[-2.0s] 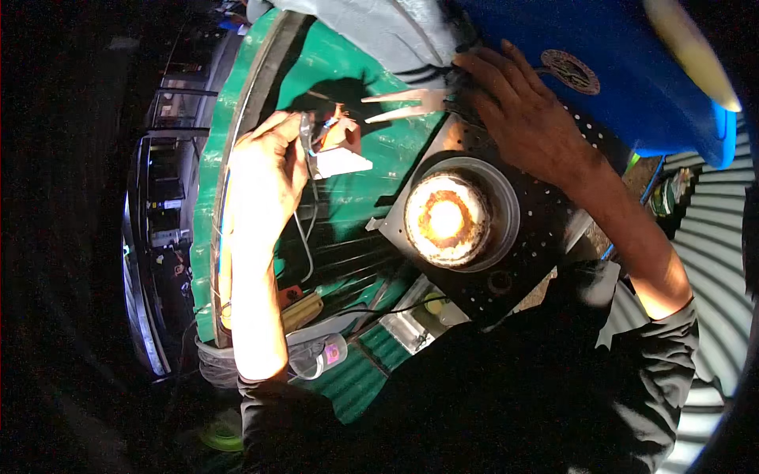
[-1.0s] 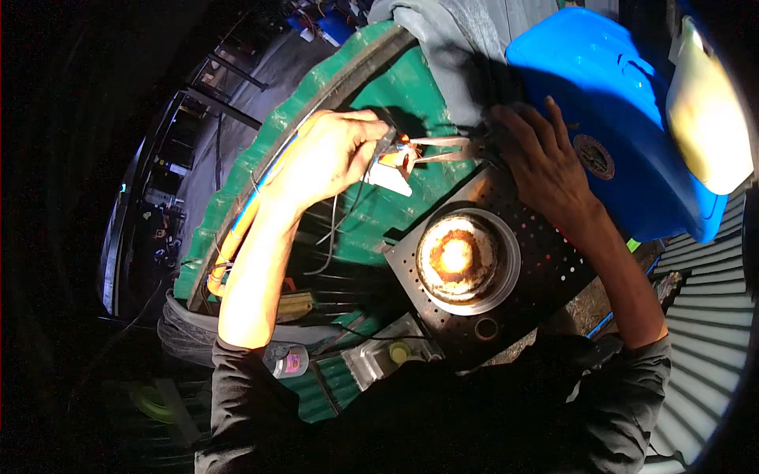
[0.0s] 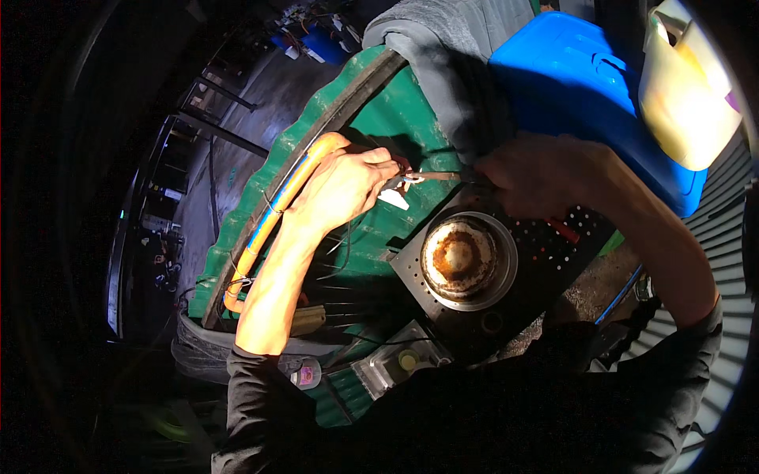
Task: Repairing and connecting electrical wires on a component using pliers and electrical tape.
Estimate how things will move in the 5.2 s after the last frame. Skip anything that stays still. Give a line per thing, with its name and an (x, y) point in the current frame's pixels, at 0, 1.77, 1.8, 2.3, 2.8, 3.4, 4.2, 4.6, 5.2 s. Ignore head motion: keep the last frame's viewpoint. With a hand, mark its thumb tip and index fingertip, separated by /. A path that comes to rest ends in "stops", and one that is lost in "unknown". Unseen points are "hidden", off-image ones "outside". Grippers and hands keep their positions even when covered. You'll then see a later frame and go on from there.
long-nose pliers with dark handles: (467, 178) (453, 157) (453, 158) (461, 155) (448, 167) (460, 173) (450, 163) stops
bunch of black and blue electrical wires: (402, 179) (386, 167) stops
left hand: (375, 186)/(389, 180) (365, 172)/(377, 166) (363, 173)/(377, 167) (370, 164)/(388, 161) (366, 168)/(376, 166) (362, 175)/(371, 168) (361, 172)/(383, 163) (364, 170)/(385, 163) (370, 170)/(384, 165)
right hand: (500, 200)/(506, 186) (497, 178)/(489, 162) (500, 177)/(490, 162) (509, 159)/(502, 144) (492, 180)/(485, 164) (507, 198)/(504, 170) (488, 189)/(481, 147) (493, 188)/(482, 147) (494, 172)/(484, 151)

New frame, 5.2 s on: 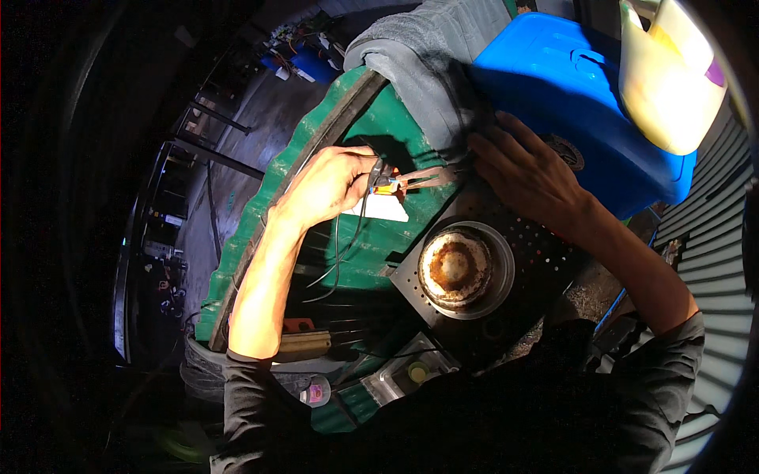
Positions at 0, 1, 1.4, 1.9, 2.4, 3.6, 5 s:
long-nose pliers with dark handles: (448, 175) (454, 177) (459, 170) (448, 176) (452, 191) (452, 189) (449, 170)
right hand: (493, 179)/(483, 159) (497, 216)/(485, 185) (496, 193)/(490, 155) (491, 190)/(489, 167) (497, 221)/(489, 203) (498, 210)/(490, 189) (496, 178)/(492, 157)

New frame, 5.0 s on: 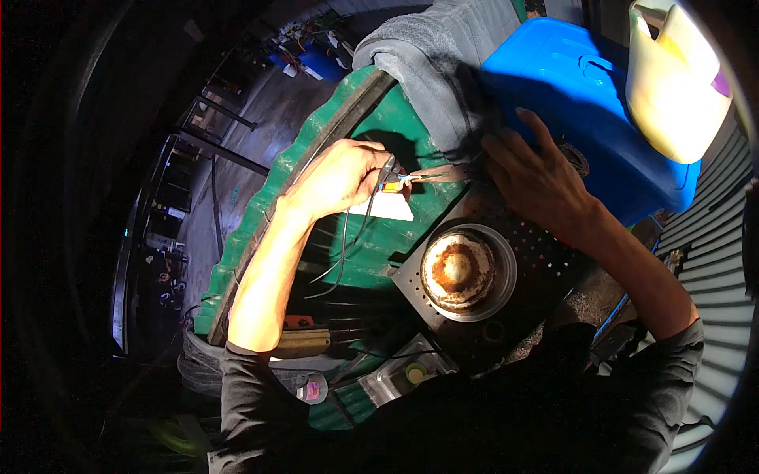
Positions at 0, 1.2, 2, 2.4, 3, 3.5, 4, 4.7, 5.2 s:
long-nose pliers with dark handles: (455, 172) (437, 184) (435, 176) (434, 176) (423, 187) (430, 175) (435, 168) (424, 175) (424, 167)
bunch of black and blue electrical wires: (391, 178) (395, 157) (393, 158) (394, 158) (381, 164) (374, 156) (380, 159) stops
left hand: (375, 175)/(393, 173) (387, 171)/(374, 168) (388, 171)/(374, 169) (385, 174)/(375, 171) (367, 177)/(364, 164) (354, 164)/(355, 155) (362, 168)/(354, 165) stops
right hand: (501, 181)/(498, 160) (444, 214)/(450, 211) (444, 207)/(454, 204) (442, 203)/(451, 202) (437, 226)/(445, 214) (424, 209)/(427, 218) (445, 217)/(457, 189) (430, 224)/(439, 197) (430, 219)/(436, 203)

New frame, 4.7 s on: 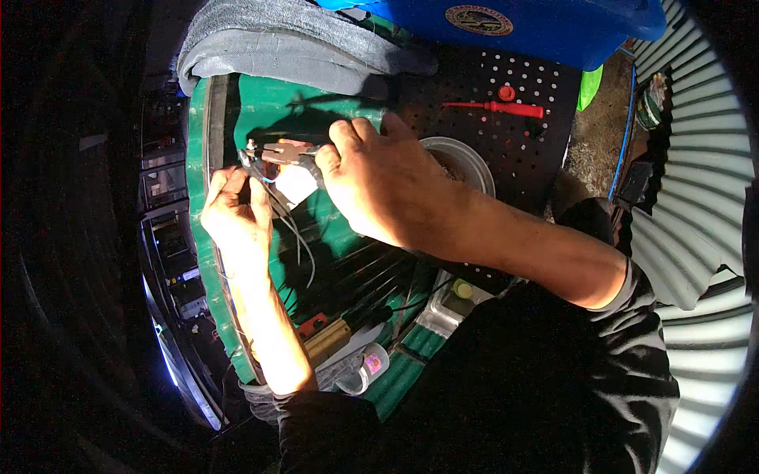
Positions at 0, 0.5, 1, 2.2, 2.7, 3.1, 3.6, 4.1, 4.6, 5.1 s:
long-nose pliers with dark handles: (299, 155) (293, 147) (293, 154) (501, 182) (493, 193) stops
roll of black electrical tape: (494, 245) (494, 245) (494, 245) (494, 245) (485, 240) (402, 413) (392, 400) (375, 389) (390, 387) (396, 387)
left hand: (256, 178)/(250, 171) (257, 179)/(251, 173) (260, 176)/(252, 175) (440, 385)/(446, 376) (438, 399)/(440, 392) (414, 427)/(384, 386) (403, 390)/(392, 371) (380, 338)/(366, 324) (365, 298)/(344, 286) (343, 292)/(340, 279)
right hand: (348, 190)/(342, 156) (343, 186)/(343, 163) (348, 188)/(338, 159) (511, 184)/(511, 159) (499, 225)/(494, 207) (424, 393)/(420, 387) (407, 400)/(392, 385) (400, 376)/(384, 366) (411, 376)/(403, 366) (417, 375)/(406, 364)

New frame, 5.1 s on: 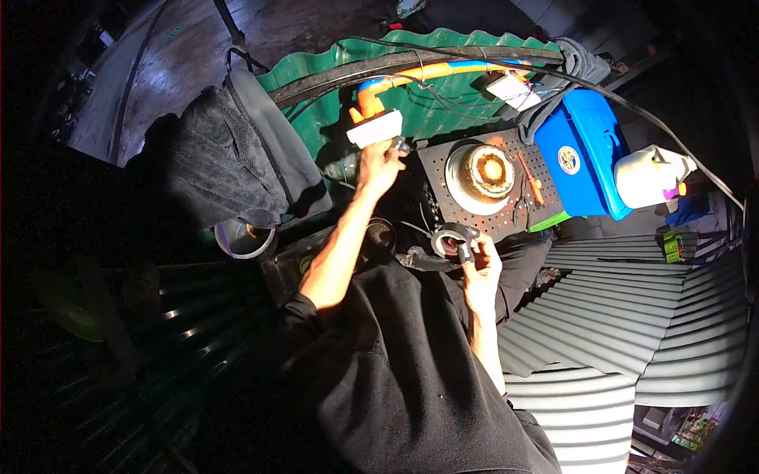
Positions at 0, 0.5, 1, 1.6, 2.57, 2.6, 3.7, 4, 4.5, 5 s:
roll of black electrical tape: (452, 242) (440, 252) (454, 262) (432, 267) (438, 270) (439, 270) (444, 276) (482, 280) (472, 264) (488, 262)
left hand: (393, 151)/(402, 143) (392, 151)/(399, 144) (427, 255)/(433, 242) (391, 218)/(395, 209) (387, 241)/(394, 228) (388, 240)/(395, 227) (422, 249)/(426, 246) (432, 264)/(445, 232) (442, 251)/(447, 248) (458, 229)/(465, 229)
right hand: (459, 248)/(464, 231) (447, 258)/(454, 240) (454, 272)/(466, 254) (431, 277)/(441, 259) (433, 284)/(445, 263) (434, 284)/(447, 264) (438, 303)/(444, 290) (473, 281)/(488, 259) (476, 263)/(501, 254) (466, 264)/(504, 238)

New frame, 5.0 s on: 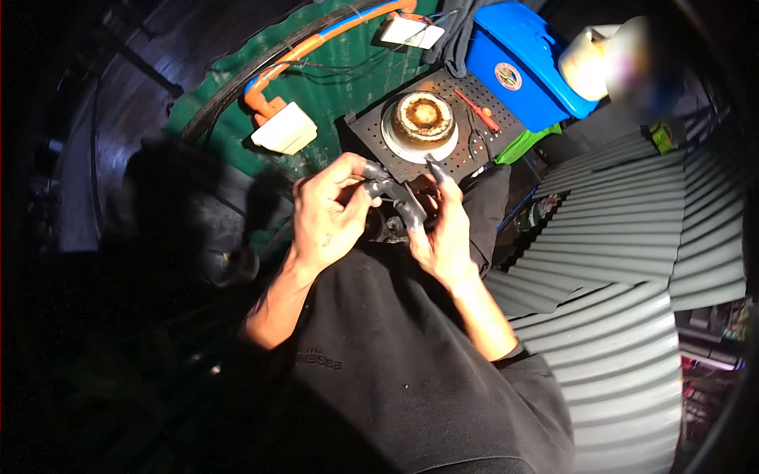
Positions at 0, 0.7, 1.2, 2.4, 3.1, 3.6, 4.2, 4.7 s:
roll of black electrical tape: (409, 201) (454, 167) hidden (432, 40) (436, 47) (439, 52) outside (466, 5)
left hand: (370, 181)/(376, 178) (413, 30)/(424, 28) (405, 4)/(408, 11) (410, 35)/(408, 21) (406, 29)/(411, 22) (405, 28)/(412, 23) (409, 25)/(409, 27) (413, 24)/(414, 17)
right hand: (403, 214)/(429, 171) (457, 160)/(460, 142) (459, 90)/(463, 91) (434, 39)/(432, 37) (428, 36)/(428, 34) (439, 57)/(440, 30) outside (480, 2)/(471, 1)

